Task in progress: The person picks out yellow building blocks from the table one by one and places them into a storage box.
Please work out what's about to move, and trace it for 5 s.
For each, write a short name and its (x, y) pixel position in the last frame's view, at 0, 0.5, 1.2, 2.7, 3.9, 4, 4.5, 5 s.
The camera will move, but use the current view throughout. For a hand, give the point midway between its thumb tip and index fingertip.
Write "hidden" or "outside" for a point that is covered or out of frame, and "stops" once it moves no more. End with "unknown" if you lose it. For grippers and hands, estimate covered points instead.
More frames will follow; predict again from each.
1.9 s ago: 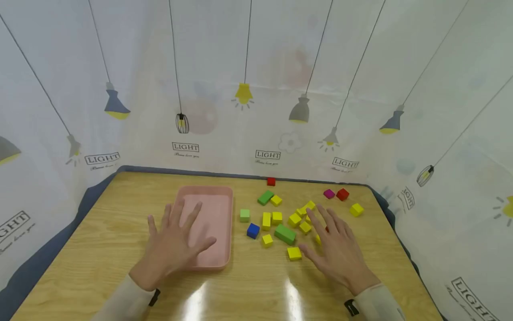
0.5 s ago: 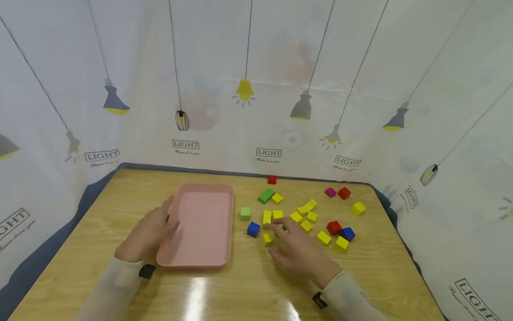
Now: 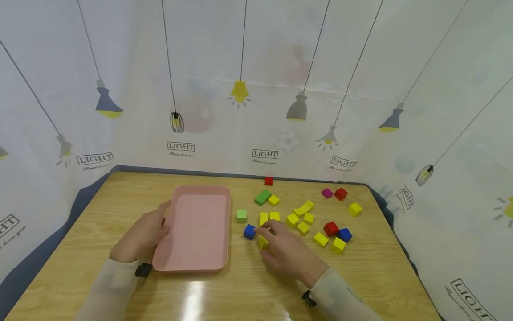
small yellow cube: (263, 242) (262, 243) (260, 244) (200, 253) stops
right hand: (257, 237) (257, 241) (260, 241) (204, 248) (259, 218) stops

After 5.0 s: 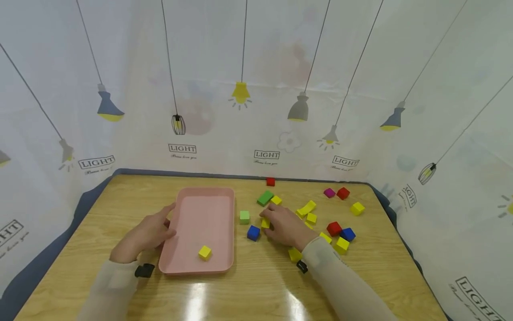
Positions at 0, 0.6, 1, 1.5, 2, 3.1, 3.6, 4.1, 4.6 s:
long yellow rectangular block: (265, 222) (264, 220) (255, 218) (233, 225) (200, 242) (189, 254) stops
right hand: (262, 220) (261, 217) (253, 216) (232, 223) (202, 240) (198, 244) (214, 238) (234, 228) (253, 223)

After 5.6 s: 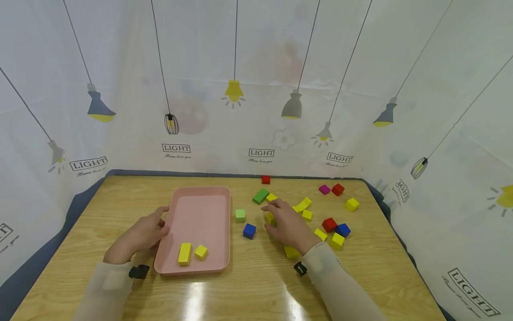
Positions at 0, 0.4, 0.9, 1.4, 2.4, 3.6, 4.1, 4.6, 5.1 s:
yellow cube: (270, 218) (270, 218) (270, 217) (270, 217) (262, 216) (229, 228) (217, 235) (210, 242) (210, 244)
right hand: (264, 215) (263, 214) (265, 214) (265, 214) (258, 214) (227, 226) (215, 235) (210, 241) (210, 241)

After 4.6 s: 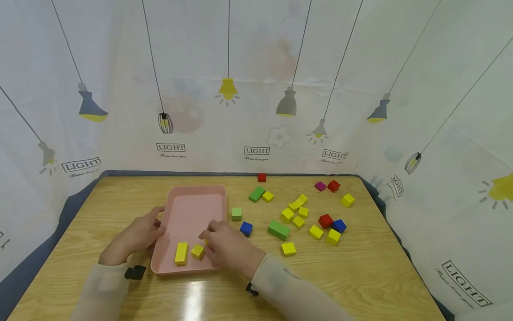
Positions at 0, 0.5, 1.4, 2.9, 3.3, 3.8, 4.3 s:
right hand: (206, 241) (207, 240) (226, 226) (286, 200) (293, 197) stops

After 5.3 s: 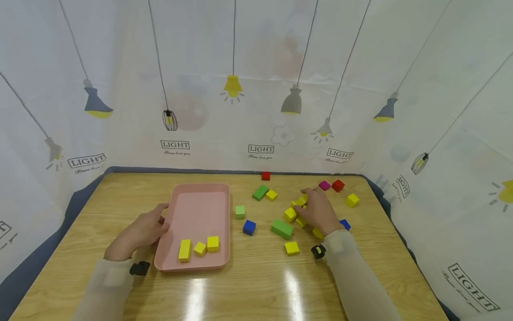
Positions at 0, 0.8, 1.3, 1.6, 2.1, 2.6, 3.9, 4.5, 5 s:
curved yellow block: (300, 201) (292, 200) (272, 204) (260, 208) (237, 213) (217, 218) (214, 226) stops
right hand: (296, 197) (290, 196) (272, 200) (259, 203) (238, 208) (219, 215) (212, 219) (232, 208) (250, 200)

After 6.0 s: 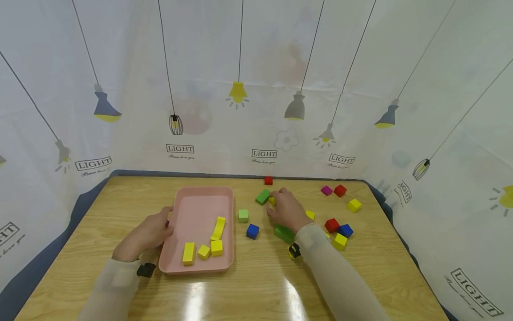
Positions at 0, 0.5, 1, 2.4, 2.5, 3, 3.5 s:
small flat yellow block: (272, 201) (271, 203) (270, 209) (244, 213) (239, 215) (213, 223) (199, 234)
right hand: (269, 200) (270, 202) (268, 207) (243, 212) (239, 213) (215, 223) (201, 232)

